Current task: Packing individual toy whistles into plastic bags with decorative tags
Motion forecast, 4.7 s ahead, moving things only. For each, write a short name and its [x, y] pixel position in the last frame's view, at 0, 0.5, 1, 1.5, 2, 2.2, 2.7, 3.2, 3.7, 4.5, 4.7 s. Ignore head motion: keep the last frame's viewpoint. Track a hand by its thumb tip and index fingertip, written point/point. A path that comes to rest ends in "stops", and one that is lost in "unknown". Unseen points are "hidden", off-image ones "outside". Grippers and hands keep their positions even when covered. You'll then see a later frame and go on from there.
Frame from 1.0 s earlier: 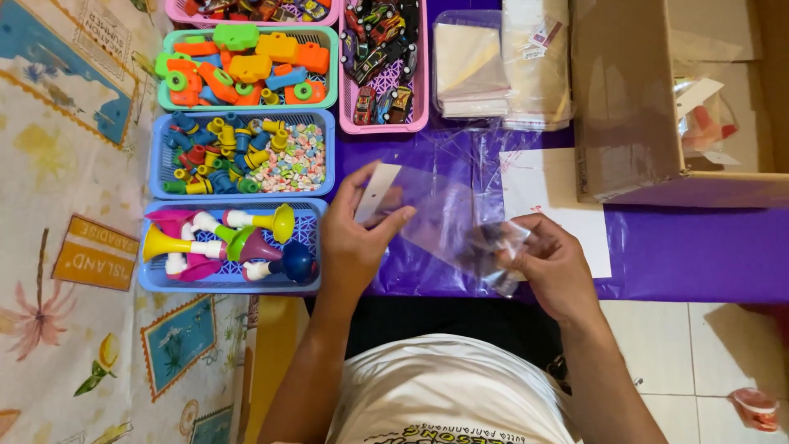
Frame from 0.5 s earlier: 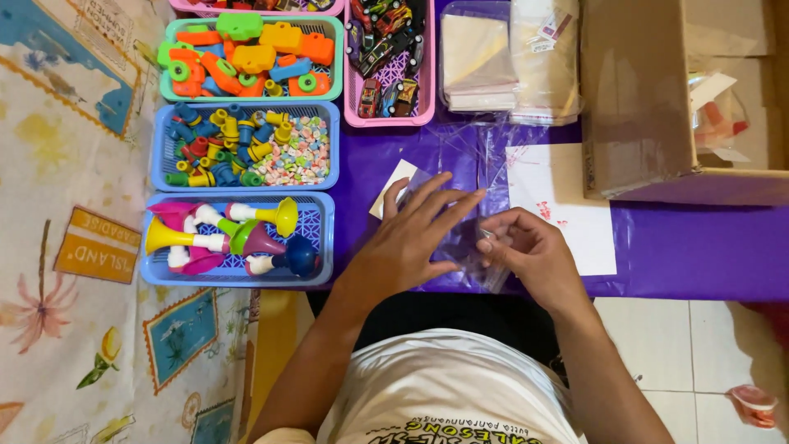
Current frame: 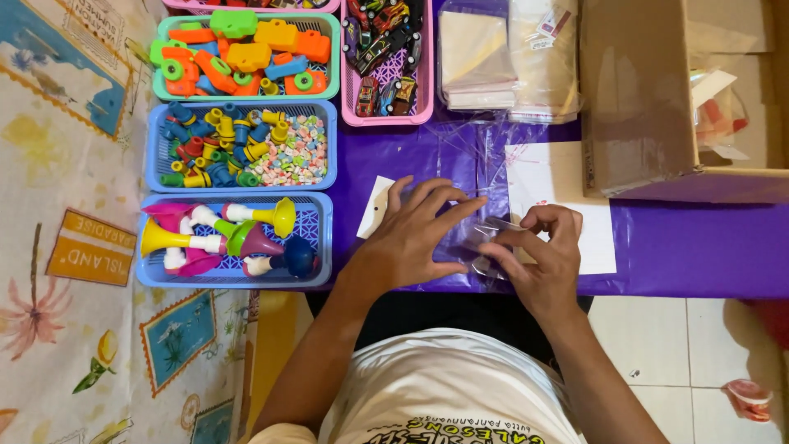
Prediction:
clear plastic bag with white header and small toy inside: [444, 234] [435, 249] [436, 251] [434, 246] [445, 253] [445, 254] [450, 237] [444, 229] [446, 224] [441, 213] [440, 218]
left hand: [461, 273]/[483, 201] [466, 245]/[474, 209] [470, 219]/[475, 212] [472, 212]/[479, 196] [470, 293]/[484, 198] [461, 277]/[484, 207] [459, 273]/[483, 190] [432, 258]/[466, 202] [427, 248]/[463, 193] [429, 255]/[450, 181] [439, 260]/[459, 181]
right hand: [482, 241]/[500, 241] [488, 244]/[488, 236] [481, 242]/[478, 235] [494, 300]/[468, 254] [476, 253]/[461, 240] [478, 262]/[458, 245] [483, 258]/[468, 248] [487, 268]/[462, 261] [496, 263]/[462, 251] [495, 258]/[462, 236] [487, 263]/[458, 236]

